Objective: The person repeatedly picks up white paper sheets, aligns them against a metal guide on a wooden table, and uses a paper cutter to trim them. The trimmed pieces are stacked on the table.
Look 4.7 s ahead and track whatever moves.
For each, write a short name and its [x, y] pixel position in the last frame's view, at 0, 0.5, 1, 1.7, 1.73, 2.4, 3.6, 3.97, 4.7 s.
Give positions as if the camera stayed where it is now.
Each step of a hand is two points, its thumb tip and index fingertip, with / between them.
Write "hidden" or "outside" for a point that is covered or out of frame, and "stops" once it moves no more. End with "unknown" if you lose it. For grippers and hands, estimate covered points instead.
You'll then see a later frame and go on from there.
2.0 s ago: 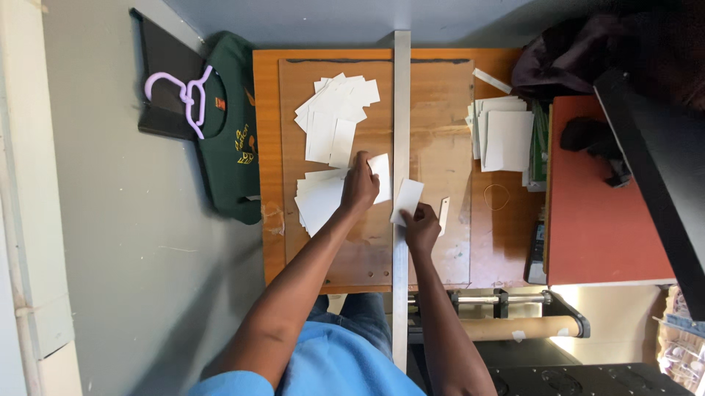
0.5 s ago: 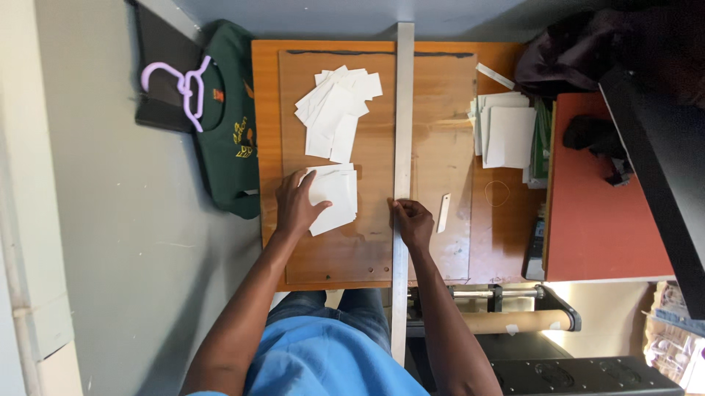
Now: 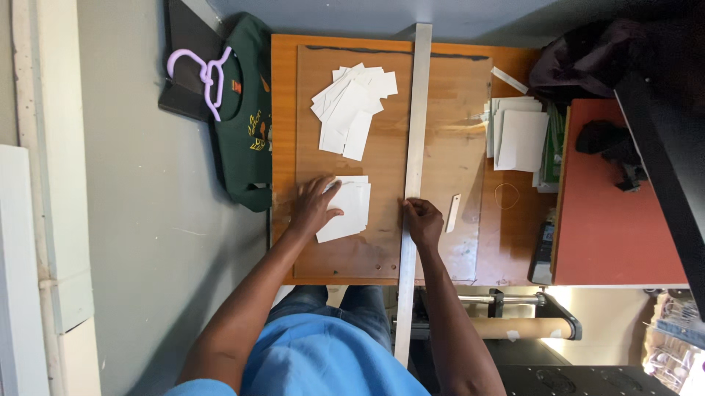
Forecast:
small cutter blade: [453, 213] [453, 213] [453, 213] [453, 213] [453, 213] [453, 213] [453, 213] [453, 213] [478, 212]
white paper sheet: [344, 210] [343, 213] [351, 213] [401, 194] [401, 195] [432, 189] [431, 188] [434, 189] [436, 177]
left hand: [341, 213]/[340, 183] [335, 220]/[328, 192] [345, 196]/[347, 191] [380, 203]/[387, 184] [381, 204]/[388, 184] [404, 202]/[408, 175] [405, 200]/[409, 173] [408, 211]/[409, 175] [404, 200]/[406, 177]
right hand: [403, 200]/[408, 200] [405, 203]/[409, 202] [407, 203]/[410, 203] [414, 206]/[415, 201] [415, 208]/[416, 202] [404, 238]/[412, 213] [402, 240]/[411, 214] [404, 241]/[411, 214] [479, 221]/[481, 220]

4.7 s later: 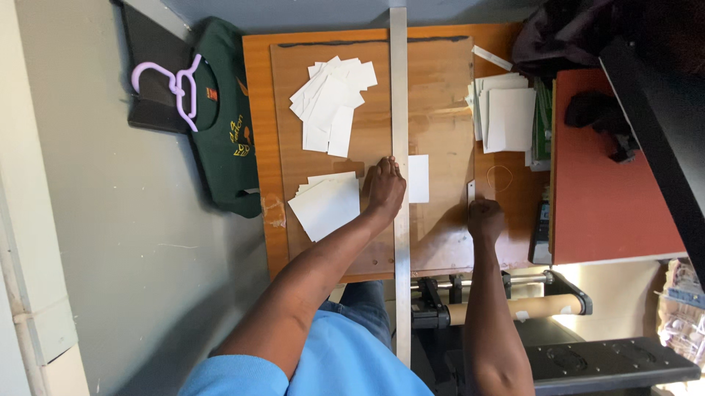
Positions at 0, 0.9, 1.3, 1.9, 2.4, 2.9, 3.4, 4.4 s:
small cutter blade: [471, 195] [427, 176] [411, 155] [409, 208] [458, 194] [453, 198] stops
white paper sheet: [412, 178] [412, 178] [412, 178] hidden hidden [384, 185] [382, 185] [407, 170]
left hand: [394, 190]/[394, 166] [398, 180]/[396, 164] [402, 182]/[398, 171] [398, 182]/[397, 165] [398, 205]/[395, 165] [397, 204]/[391, 161] [377, 195]/[380, 172] [420, 186]/[421, 163]
right hand: [474, 204]/[475, 203] [425, 187]/[431, 173] [410, 164]/[410, 151] [408, 225]/[409, 210] [450, 206]/[460, 195] [402, 221]/[424, 197] stops

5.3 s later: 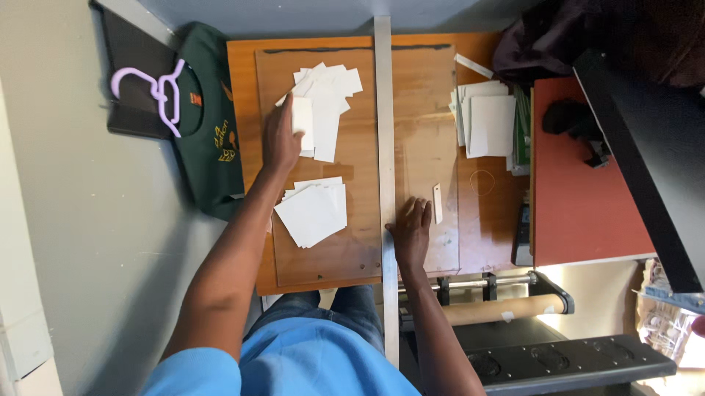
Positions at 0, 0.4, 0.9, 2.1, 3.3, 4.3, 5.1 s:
white paper sheet: [307, 215] [307, 215] [311, 217] [396, 175] [397, 172] stops
left hand: [304, 132]/[290, 94] [305, 222]/[290, 198] [304, 206]/[303, 201] [377, 185]/[378, 161] [380, 184]/[382, 157] [383, 194]/[381, 162] [383, 189]/[377, 169]
right hand: [385, 227]/[414, 197] [388, 230]/[413, 204] [384, 227]/[408, 203] [388, 223]/[389, 202] [386, 225]/[390, 201] [386, 225]/[390, 202] [395, 217]/[400, 207]

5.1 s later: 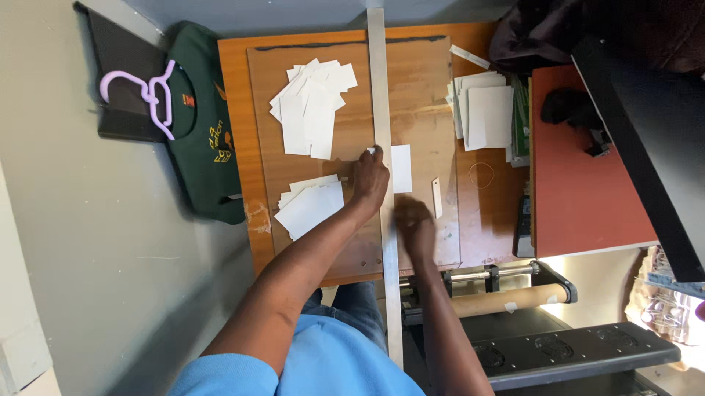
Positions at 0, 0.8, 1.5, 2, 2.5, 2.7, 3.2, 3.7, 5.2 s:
small cutter blade: [437, 197] [407, 165] [392, 169] [397, 206] [434, 190] stops
white paper sheet: [397, 168] [397, 168] [397, 168] [386, 176] [375, 184] [374, 183] [373, 174] [368, 158] [320, 127]
white paper strip: hidden hidden hidden [406, 179] [406, 179] [406, 179] [405, 179] [411, 168] [324, 129]
left hand: [381, 185]/[374, 164] [385, 205]/[376, 163] [386, 204]/[379, 164] [386, 204]/[377, 161] [385, 203]/[376, 155] [389, 203]/[375, 152] [377, 190]/[372, 159] [362, 174]/[358, 174] [317, 137]/[312, 132]
right hand: [393, 213]/[398, 202] [407, 177]/[413, 160] [395, 179]/[391, 167] [400, 227]/[398, 211] [425, 198]/[444, 183] [405, 205]/[418, 180] [401, 204]/[406, 190] [402, 202]/[407, 187] [377, 207]/[384, 195]

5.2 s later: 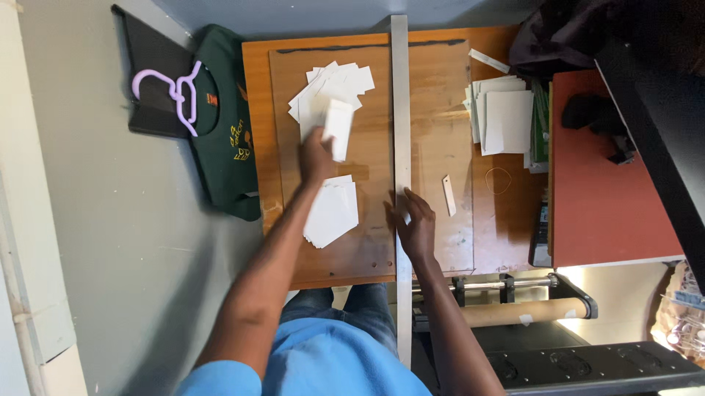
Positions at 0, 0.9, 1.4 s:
white paper sheet: [328, 217] [322, 215] [380, 179]
left hand: [333, 138]/[329, 133] [314, 219]/[304, 207] [378, 165]/[380, 155]
right hand: [390, 208]/[397, 196] [394, 225]/[403, 205] [394, 226]/[404, 206]

